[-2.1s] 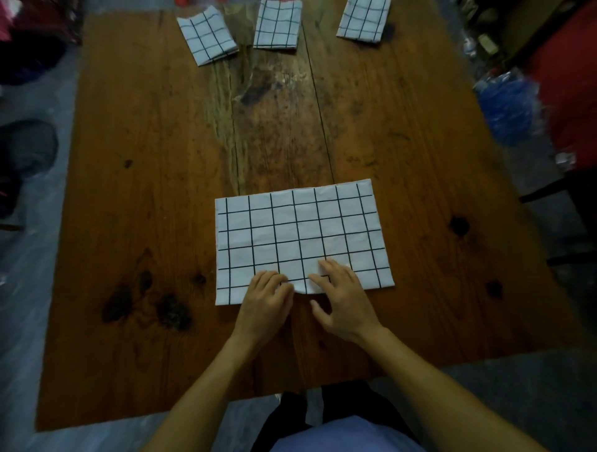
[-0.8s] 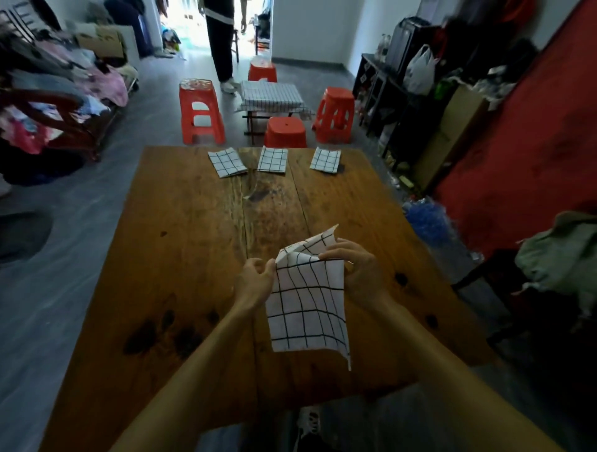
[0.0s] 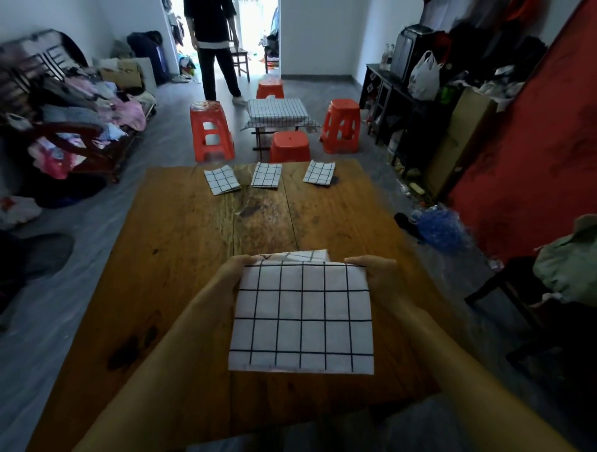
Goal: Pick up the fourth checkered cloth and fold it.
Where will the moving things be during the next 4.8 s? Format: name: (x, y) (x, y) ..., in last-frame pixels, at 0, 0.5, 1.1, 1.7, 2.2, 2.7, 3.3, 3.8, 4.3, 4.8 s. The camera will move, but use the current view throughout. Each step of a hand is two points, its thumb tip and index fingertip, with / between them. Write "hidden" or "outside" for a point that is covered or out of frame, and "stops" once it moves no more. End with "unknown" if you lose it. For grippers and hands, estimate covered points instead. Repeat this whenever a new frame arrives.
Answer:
white checkered cloth: (302, 314) (306, 281) (282, 290) (301, 302) (292, 288) (306, 286) (294, 275) (298, 274) (308, 275) (308, 288)
left hand: (258, 261)/(267, 267) (263, 261)/(260, 249) (259, 266)/(258, 264) (299, 266)/(299, 266) (270, 244)/(269, 243) (291, 266)/(292, 271) (268, 238)/(272, 232) (262, 236)/(266, 230) (308, 244)/(315, 235) (299, 252)/(301, 247)
right hand: (349, 271)/(344, 260) (354, 258)/(346, 247) (360, 251)/(347, 242) (311, 270)/(305, 267) (334, 273)/(330, 280) (328, 261)/(330, 265) (327, 259)/(329, 257) (339, 244)/(334, 244) (323, 245)/(319, 237) (313, 234)/(310, 236)

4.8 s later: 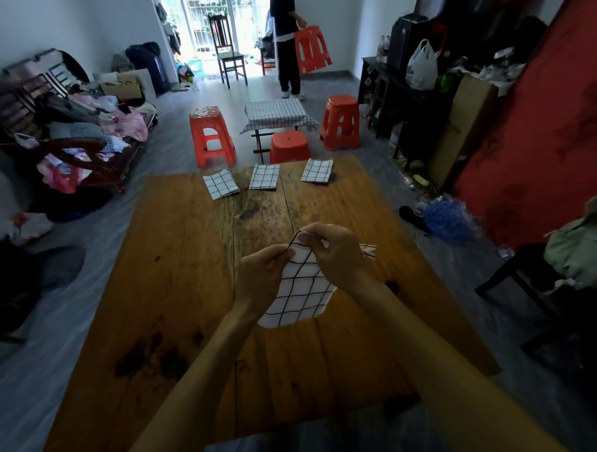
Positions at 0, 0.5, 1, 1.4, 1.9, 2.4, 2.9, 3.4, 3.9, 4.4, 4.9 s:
white checkered cloth: (302, 287) (314, 263) (323, 279) (325, 269) (356, 265) (337, 293) (351, 267) (338, 264) (331, 280) (334, 285) (328, 280)
left hand: (290, 252)/(292, 246) (268, 281)/(273, 281) (309, 250)/(304, 242) (283, 278)/(287, 276) (285, 292)/(286, 291) (318, 268)/(318, 279) (313, 281)/(314, 283) (315, 248)/(310, 265) (325, 255)/(338, 250) (325, 246)/(327, 245) (305, 231)/(307, 234)
right hand: (301, 233)/(299, 235) (320, 214)/(316, 213) (316, 237)/(309, 235) (327, 217)/(324, 213) (367, 207)/(364, 205) (340, 233)/(337, 230) (367, 210)/(367, 204) (355, 222)/(351, 232) (337, 250)/(332, 239) (340, 246)/(337, 255) (343, 256)/(343, 263)

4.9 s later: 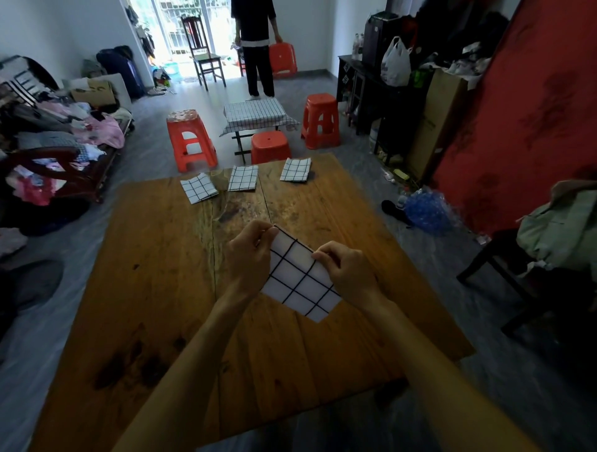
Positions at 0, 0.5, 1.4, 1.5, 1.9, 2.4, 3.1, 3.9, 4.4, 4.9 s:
white checkered cloth: (299, 276) (302, 275) (293, 267) (293, 265) (290, 266) (289, 268) (297, 268) (294, 281) (282, 274) (275, 276)
left hand: (274, 229)/(276, 231) (280, 228)/(282, 229) (273, 239)/(270, 237) (271, 239)/(270, 236) (267, 238)/(267, 235) (263, 237)/(263, 235) (270, 245)/(272, 247) (282, 214)/(275, 223) (258, 212)/(253, 221) (280, 232)/(274, 239)
right hand: (314, 252)/(315, 258) (324, 247)/(323, 245) (316, 226)/(306, 230) (317, 225)/(306, 230) (310, 231)/(305, 233) (319, 225)/(302, 229) (325, 226)/(314, 242) (303, 236)/(313, 255) (315, 256)/(320, 268) (291, 241)/(283, 246)

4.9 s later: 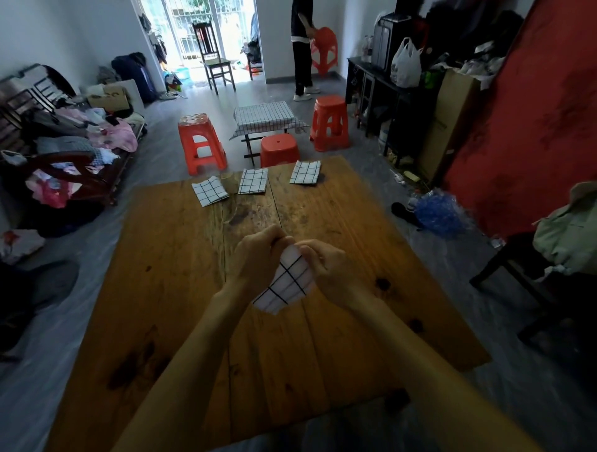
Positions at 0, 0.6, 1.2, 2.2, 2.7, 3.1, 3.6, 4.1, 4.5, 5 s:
white checkered cloth: (286, 280) (289, 289) (277, 287) (201, 317) (113, 402) outside outside outside outside outside
left hand: (292, 235)/(285, 242) (270, 227)/(266, 232) (290, 238)/(284, 243) (174, 309)/(174, 308) (73, 418)/(56, 407) outside outside outside outside outside
right hand: (303, 244)/(295, 250) (313, 265)/(316, 277) (292, 268)/(292, 254) (217, 294)/(221, 287) (127, 376)/(130, 354) outside outside outside outside outside

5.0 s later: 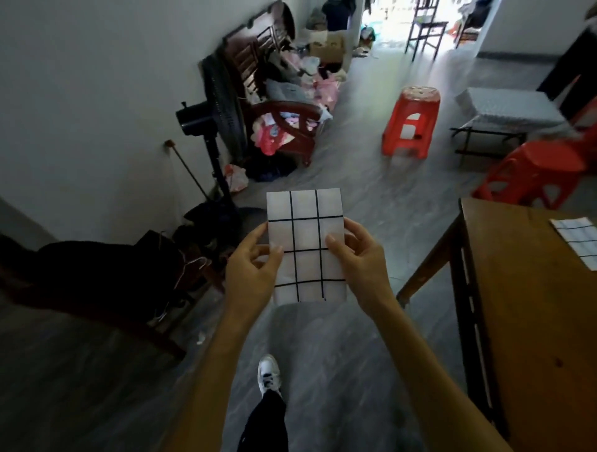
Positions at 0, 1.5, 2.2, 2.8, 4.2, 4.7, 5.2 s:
white checkered cloth: (307, 246) (420, 73) (482, 82) (552, 139) (530, 235) stops
folded white checkered cloth: (580, 240) (580, 240) (580, 240) (580, 240) (580, 240) (587, 240) (591, 247)
left hand: (281, 243)/(267, 220) (411, 65)/(416, 54) (477, 74)/(494, 67) (559, 127)/(587, 124) (547, 229)/(560, 245) outside outside
right hand: (328, 236)/(333, 216) (432, 68)/(440, 65) (491, 79)/(501, 81) (558, 140)/(571, 143) (511, 224)/(511, 236) (578, 219)/(582, 236) (587, 233)/(580, 247)

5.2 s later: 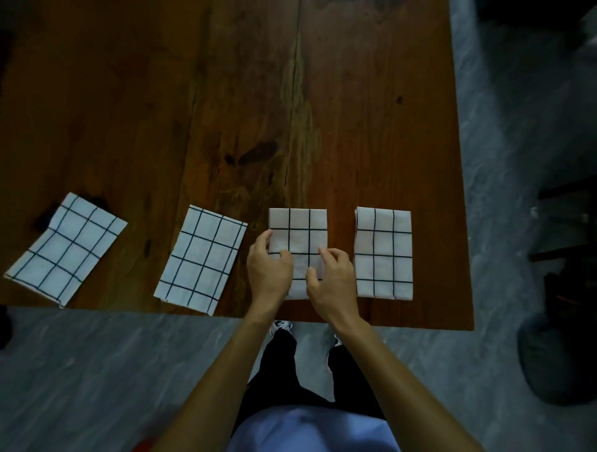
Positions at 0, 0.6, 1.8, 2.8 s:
folded white checkered cloth: (201, 259) (203, 258) (192, 252) (162, 253)
left hand: (286, 245)/(272, 229) (205, 251)/(191, 229) (148, 249)/(135, 229) (49, 244)/(40, 222)
right hand: (309, 265)/(322, 243) (255, 264)/(257, 242) (195, 258)/(203, 225) (68, 262)/(98, 235)

